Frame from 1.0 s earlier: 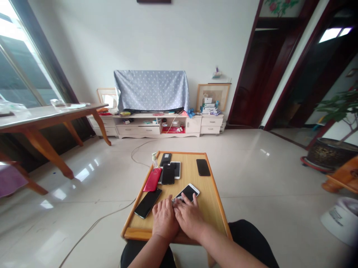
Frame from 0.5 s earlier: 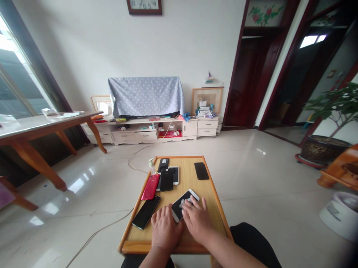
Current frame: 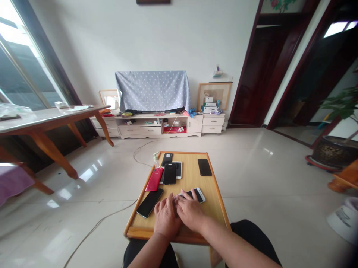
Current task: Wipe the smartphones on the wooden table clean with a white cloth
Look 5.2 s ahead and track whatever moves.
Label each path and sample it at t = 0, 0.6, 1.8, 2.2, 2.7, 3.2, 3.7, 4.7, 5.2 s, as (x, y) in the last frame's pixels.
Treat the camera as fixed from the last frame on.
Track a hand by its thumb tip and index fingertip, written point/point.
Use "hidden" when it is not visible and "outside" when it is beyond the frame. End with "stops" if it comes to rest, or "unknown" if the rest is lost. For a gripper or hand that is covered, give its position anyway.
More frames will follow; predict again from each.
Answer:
white smartphone: (190, 198) (190, 200) (192, 208) (191, 219) (189, 225) (191, 221) stops
small white cloth: (177, 199) (182, 199) (191, 211) (190, 224) (187, 221) (177, 220) (179, 218) (182, 225) (201, 216)
left hand: (177, 211)/(174, 196) (181, 213)/(176, 197) (184, 223)/(180, 204) (181, 234)/(179, 211) (182, 238)/(177, 214) (180, 235)/(174, 211) (180, 234)/(176, 211) (182, 234)/(177, 210) (184, 236)/(180, 213)
right hand: (179, 205)/(173, 201) (185, 203)/(180, 199) (192, 223)/(186, 217) (193, 235)/(185, 225) (187, 231)/(184, 220) (176, 229)/(173, 217) (181, 225)/(178, 214) (176, 237)/(171, 226) (196, 226)/(195, 214)

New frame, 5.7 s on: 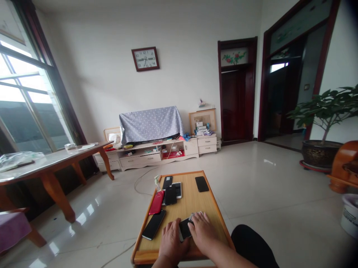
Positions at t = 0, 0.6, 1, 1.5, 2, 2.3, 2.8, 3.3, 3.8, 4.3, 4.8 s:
small white cloth: (192, 217) (188, 222) (195, 225) (198, 217) (188, 229) (199, 220) (196, 220) (197, 218) (193, 217) (188, 219) (189, 215)
right hand: (190, 223)/(190, 216) (189, 226)/(185, 223) (195, 235)/(193, 224) (198, 226)/(196, 216) (188, 237)/(187, 228) (195, 228)/(196, 220) (195, 226)/(194, 219) (194, 224)/(192, 219) (191, 222)/(188, 219) (189, 223)/(185, 220) (189, 219)/(185, 215)

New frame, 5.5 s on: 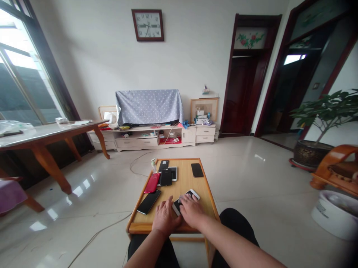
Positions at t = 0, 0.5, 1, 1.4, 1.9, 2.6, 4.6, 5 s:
white smartphone: (186, 203) (186, 202) (186, 203) (185, 203) (186, 201) (186, 203) (187, 192) (190, 190)
small white cloth: (182, 199) (188, 201) (187, 205) (187, 203) (174, 206) (183, 206) (193, 193) (186, 198)
left hand: (178, 216)/(173, 197) (179, 217)/(174, 199) (178, 217)/(175, 201) (178, 217)/(174, 200) (176, 217)/(170, 198) (179, 216)/(175, 202) (185, 198)/(183, 200) (184, 200)/(185, 200)
right hand: (182, 205)/(180, 198) (187, 210)/(185, 201) (189, 215)/(185, 204) (187, 209)/(184, 204) (173, 211)/(168, 206) (183, 214)/(180, 205) (199, 190)/(194, 191) (187, 197)/(188, 196)

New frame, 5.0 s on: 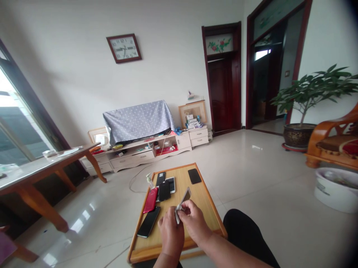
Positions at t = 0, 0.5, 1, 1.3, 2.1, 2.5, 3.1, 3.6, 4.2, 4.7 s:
small white cloth: (178, 214) (186, 196) (182, 201) (186, 190) (192, 193) (192, 193) (189, 195) (181, 202) (186, 197) (187, 198)
left hand: (178, 216)/(180, 214) (181, 213)/(183, 211) (180, 214)/(182, 211) (179, 214)/(181, 213) (180, 209)/(180, 211) (185, 210)/(185, 213) (183, 207)/(184, 204) (179, 209)/(182, 208) (177, 212)/(180, 203) (176, 214)/(179, 204)
right hand: (179, 212)/(181, 210) (187, 194)/(189, 197) (184, 196)/(188, 200) (188, 189)/(191, 194) (193, 191)/(195, 195) (193, 191)/(193, 191) (188, 193)/(188, 192) (181, 197)/(182, 200) (184, 196)/(184, 199) (185, 197)/(186, 200)

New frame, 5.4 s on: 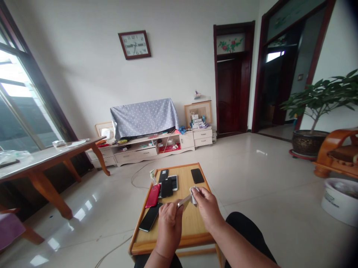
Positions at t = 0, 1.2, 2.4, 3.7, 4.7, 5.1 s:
white smartphone: (184, 203) (188, 209) (184, 205) (187, 201) stops
small white cloth: (194, 195) (197, 195) (189, 202) (186, 197) (193, 195) (190, 197)
left hand: (182, 209)/(184, 204) (183, 201)/(183, 205) (185, 206)/(187, 207) stops
right hand: (193, 190)/(192, 196) (197, 193)/(198, 202) (188, 200)/(187, 199) (191, 199)/(188, 201) (196, 191)/(192, 193) (194, 194)/(190, 194)

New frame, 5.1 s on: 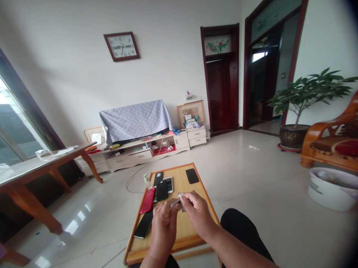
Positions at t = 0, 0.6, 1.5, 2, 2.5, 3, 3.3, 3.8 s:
white smartphone: (176, 204) (179, 203) (184, 209) (181, 207) (178, 205) stops
small white cloth: (181, 200) (188, 194) (196, 189) (189, 191) (185, 193) (179, 198) (184, 192) (183, 193)
left hand: (177, 208)/(179, 202) (174, 206)/(175, 201) (176, 206)/(177, 209) (181, 206)/(181, 207) (178, 208)/(178, 205) stops
right hand: (184, 197)/(181, 197) (188, 190)/(186, 192) (196, 188)/(194, 190) (191, 193)/(188, 189) (187, 198)/(181, 192) (184, 201)/(177, 193) (186, 197)/(180, 191) (185, 196)/(180, 191)

